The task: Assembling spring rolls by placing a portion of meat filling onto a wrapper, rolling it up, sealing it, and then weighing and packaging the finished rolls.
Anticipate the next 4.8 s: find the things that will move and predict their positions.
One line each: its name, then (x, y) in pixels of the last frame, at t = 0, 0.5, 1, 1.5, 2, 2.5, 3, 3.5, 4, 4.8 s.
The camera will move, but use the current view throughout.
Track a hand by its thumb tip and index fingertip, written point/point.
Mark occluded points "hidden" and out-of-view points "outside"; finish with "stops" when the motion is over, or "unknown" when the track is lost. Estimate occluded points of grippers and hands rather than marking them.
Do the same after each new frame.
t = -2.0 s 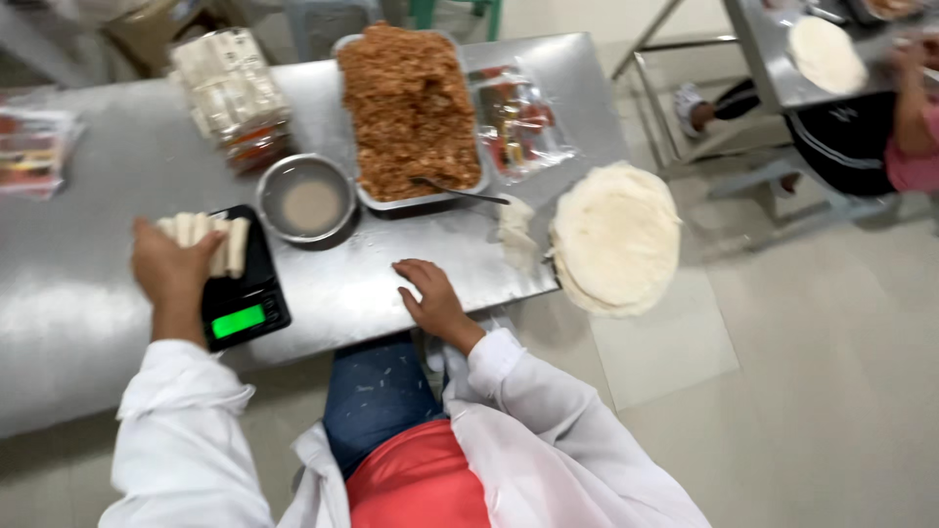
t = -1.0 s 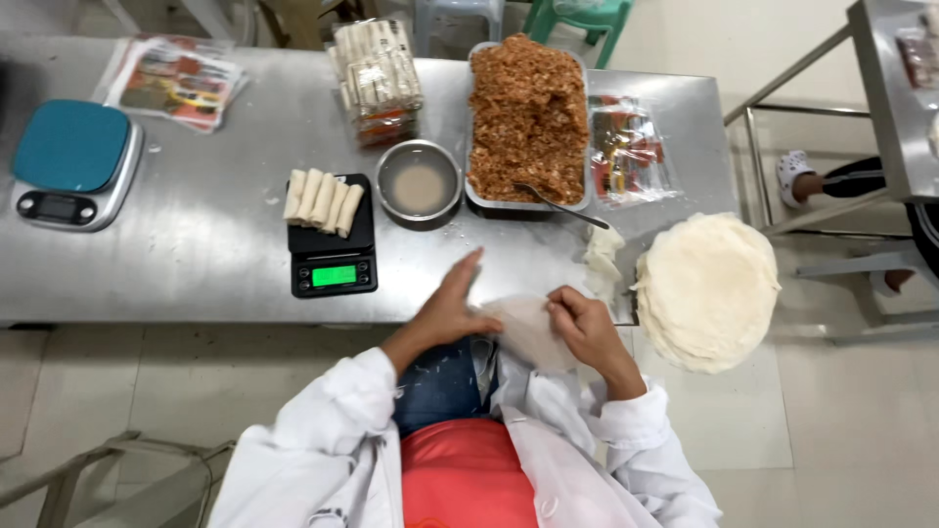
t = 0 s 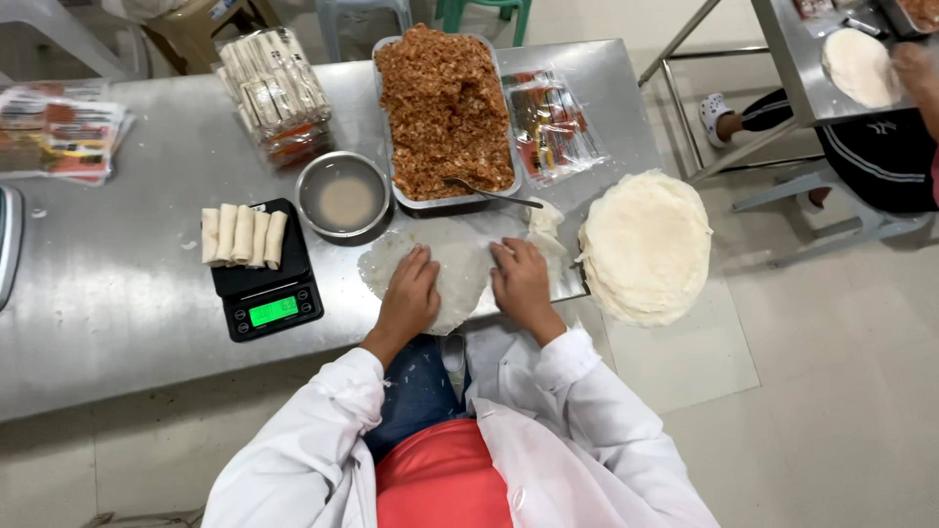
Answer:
metal spoon: (491, 194) (491, 194) (484, 186) (515, 178) (473, 239) (492, 181) (503, 195) stops
spring roll wrapper: (436, 273) (431, 274) (424, 265) (424, 275) (427, 277) (435, 269) (425, 273) (411, 269) (450, 272) (431, 274)
left hand: (434, 283)/(440, 263) (423, 279)/(401, 243) (478, 307)/(453, 247) (451, 334)/(438, 288) (437, 331)/(434, 326) (435, 278)/(431, 258) (424, 308)/(416, 294) (385, 289)/(384, 286) (436, 294)/(440, 288) (425, 297)/(420, 291)
right hand: (490, 270)/(491, 245) (491, 261)/(490, 237) (514, 198)/(512, 191) (555, 183)/(529, 176) (513, 252)/(492, 238) (514, 193)/(500, 191) (439, 305)/(436, 295) (427, 288)/(414, 280) (478, 287)/(480, 284) (449, 242)/(443, 210)

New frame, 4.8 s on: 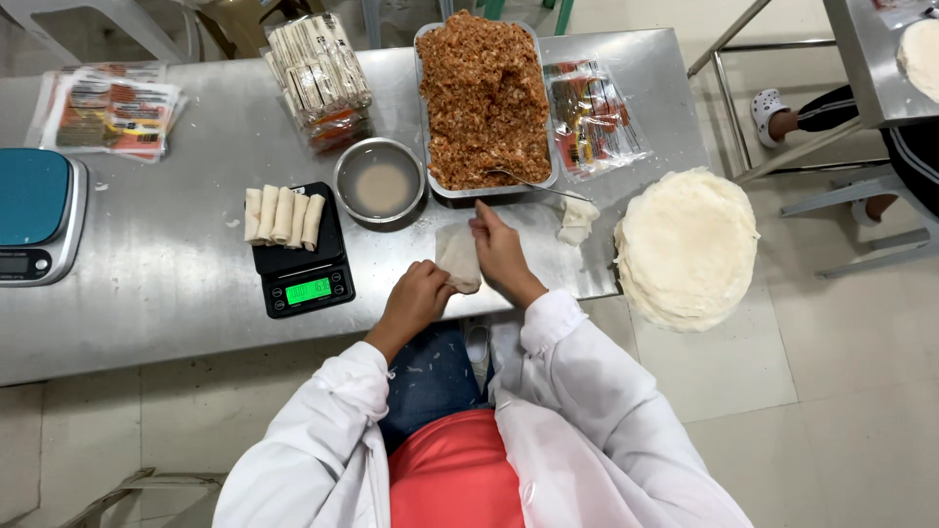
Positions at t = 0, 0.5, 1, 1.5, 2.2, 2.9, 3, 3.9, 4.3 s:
spring roll wrapper: (459, 264) (452, 257) (452, 255) (456, 250) (427, 286) (431, 274) (433, 272) (277, 201) (286, 213)
left hand: (452, 287)/(447, 280) (450, 277)/(442, 273) (450, 261)/(447, 259) (454, 251)/(456, 242) (418, 290)/(422, 275) (453, 302)/(428, 248) (455, 303)/(429, 245) (320, 232)/(287, 206) (484, 286)/(473, 287)
right hand: (478, 232)/(475, 201) (459, 274)/(451, 235) (463, 271)/(443, 249) (461, 253)/(448, 231) (434, 240)/(409, 211) (457, 258)/(435, 234) (459, 271)/(441, 238) (447, 286)/(448, 252) (546, 259)/(554, 243)

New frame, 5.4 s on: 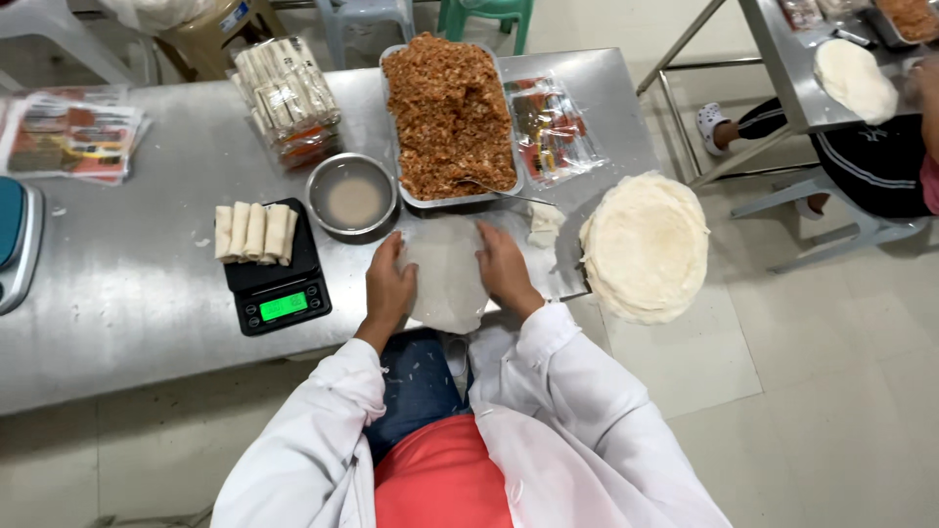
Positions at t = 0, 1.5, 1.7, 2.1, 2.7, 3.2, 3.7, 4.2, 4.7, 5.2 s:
metal spoon: (503, 194) (470, 264) (488, 268) (518, 194) stops
left hand: (412, 265)/(397, 231) (453, 319)/(450, 315) (454, 296)/(451, 293) (451, 293)/(446, 285) (439, 301)/(436, 291) (437, 289)/(434, 283) (439, 292)/(447, 276) (447, 305)/(447, 296) (443, 297)/(437, 290) (441, 288)/(436, 282)
right hand: (479, 253)/(478, 222) (510, 278)/(491, 270) (513, 268)/(495, 260) (447, 297)/(445, 281) (421, 252)/(396, 237) (461, 292)/(460, 283) (453, 293)/(438, 281) (448, 301)/(430, 285) (469, 248)/(463, 213) (453, 279)/(448, 239)

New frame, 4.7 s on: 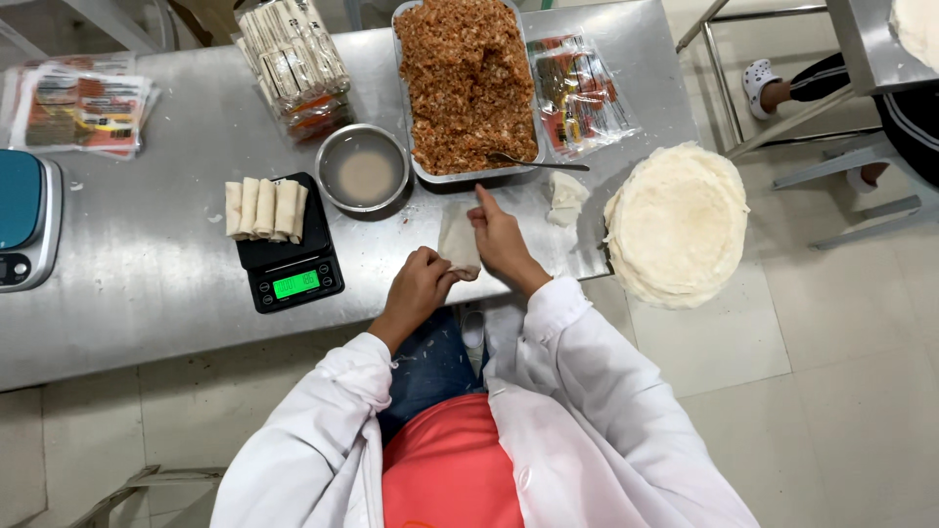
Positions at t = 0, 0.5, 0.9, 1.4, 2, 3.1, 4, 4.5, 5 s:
spring roll wrapper: (459, 249) (458, 240) (456, 235) (451, 228) (410, 279) (406, 283) (422, 261) (359, 259) (236, 200)
left hand: (455, 274)/(449, 267) (453, 265)/(448, 259) (454, 247)/(448, 246) (453, 228)/(456, 219) (405, 285)/(410, 273) (402, 290)/(410, 273) (431, 277)/(421, 233) (357, 255)/(344, 259) (196, 188)/(223, 199)
right hand: (482, 223)/(476, 185) (466, 256)/(460, 214) (470, 246)/(462, 209) (459, 231)/(445, 209) (401, 232)/(399, 226) (422, 234)/(399, 225) (435, 274)/(428, 229) (423, 292)/(424, 245) (438, 267)/(441, 232)

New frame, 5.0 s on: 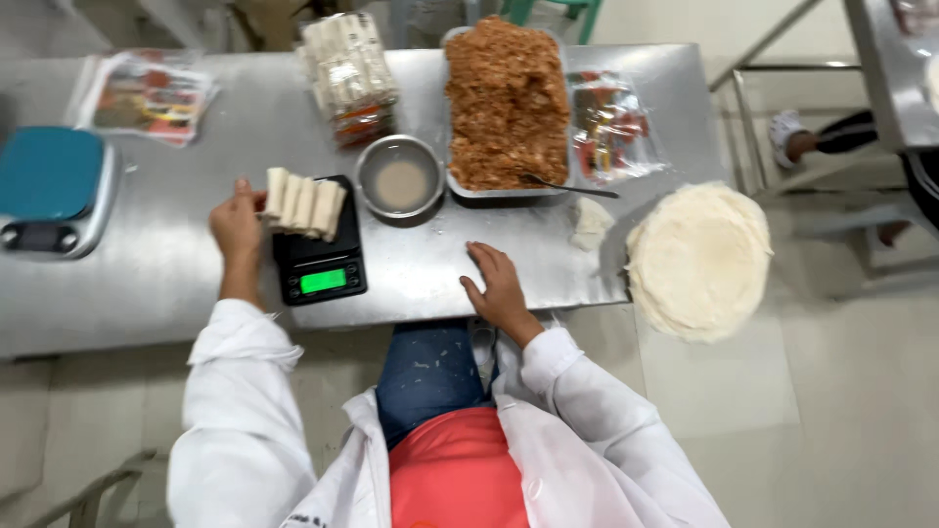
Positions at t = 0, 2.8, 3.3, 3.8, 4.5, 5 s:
spring roll wrapper: hidden hidden hidden (569, 284) (500, 268) (492, 262)
thin bunch of round wrappers: hidden (706, 251) (726, 255) (603, 277) (700, 259) (700, 254)
left hand: (240, 179)/(263, 192) outside (620, 371)/(627, 334) (548, 282)/(555, 291) (458, 264)/(459, 276) (456, 279)/(455, 275)
right hand: (461, 276)/(467, 242) (682, 272)/(680, 269) (726, 270)/(718, 276) (655, 276)/(643, 280) (769, 263)/(756, 269) (517, 282)/(503, 273)

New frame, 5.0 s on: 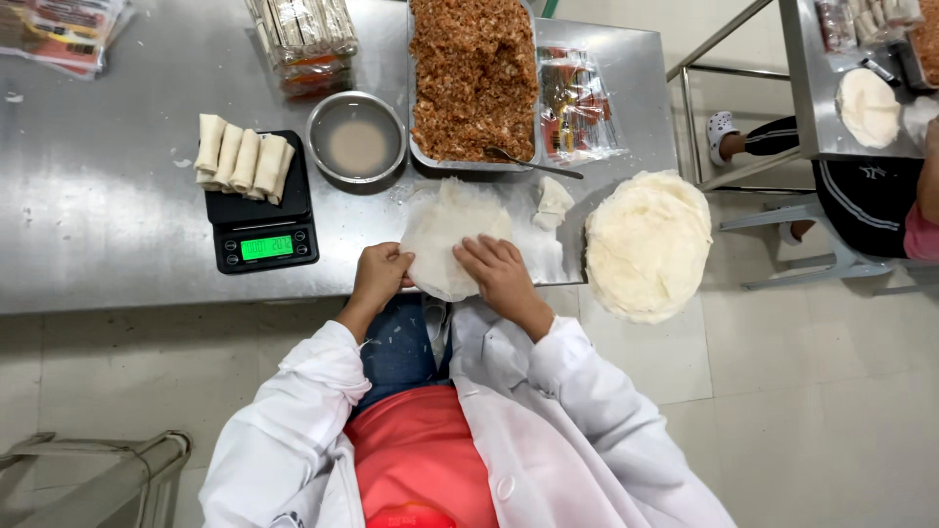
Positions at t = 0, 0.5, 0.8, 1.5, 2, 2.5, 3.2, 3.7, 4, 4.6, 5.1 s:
spring roll wrapper: (452, 239) (445, 240) (447, 239) (458, 257) (457, 245) (442, 250) (447, 239) (432, 233) stops
spring roll wrapper: hidden hidden hidden hidden (524, 239) (647, 242) (644, 253) stops
torn wrapper scrap: hidden (589, 210) (594, 190) stops
folded wrapper scraps: (552, 202) (552, 202) (552, 202) (552, 202) (552, 202) (552, 202) (552, 198) (473, 245) (459, 248) (471, 258) (545, 210)
left hand: (413, 255)/(411, 251) (396, 247)/(400, 249) (418, 283)/(392, 235) (416, 243)/(415, 243) (415, 228)/(407, 253) (437, 269)/(428, 241) (424, 233)/(417, 207) (478, 262)/(459, 217) (454, 240)/(446, 251) (470, 256)/(449, 280) (428, 253)/(418, 234)
right hand: (476, 261)/(463, 251) (605, 220)/(609, 194) (526, 247)/(542, 223) (497, 248)/(495, 243) (563, 211)/(564, 229) (642, 254)/(682, 235) (522, 218)/(527, 197) (497, 250)/(489, 230) (482, 254)/(475, 233) (476, 232)/(470, 234) (533, 228)/(547, 204)

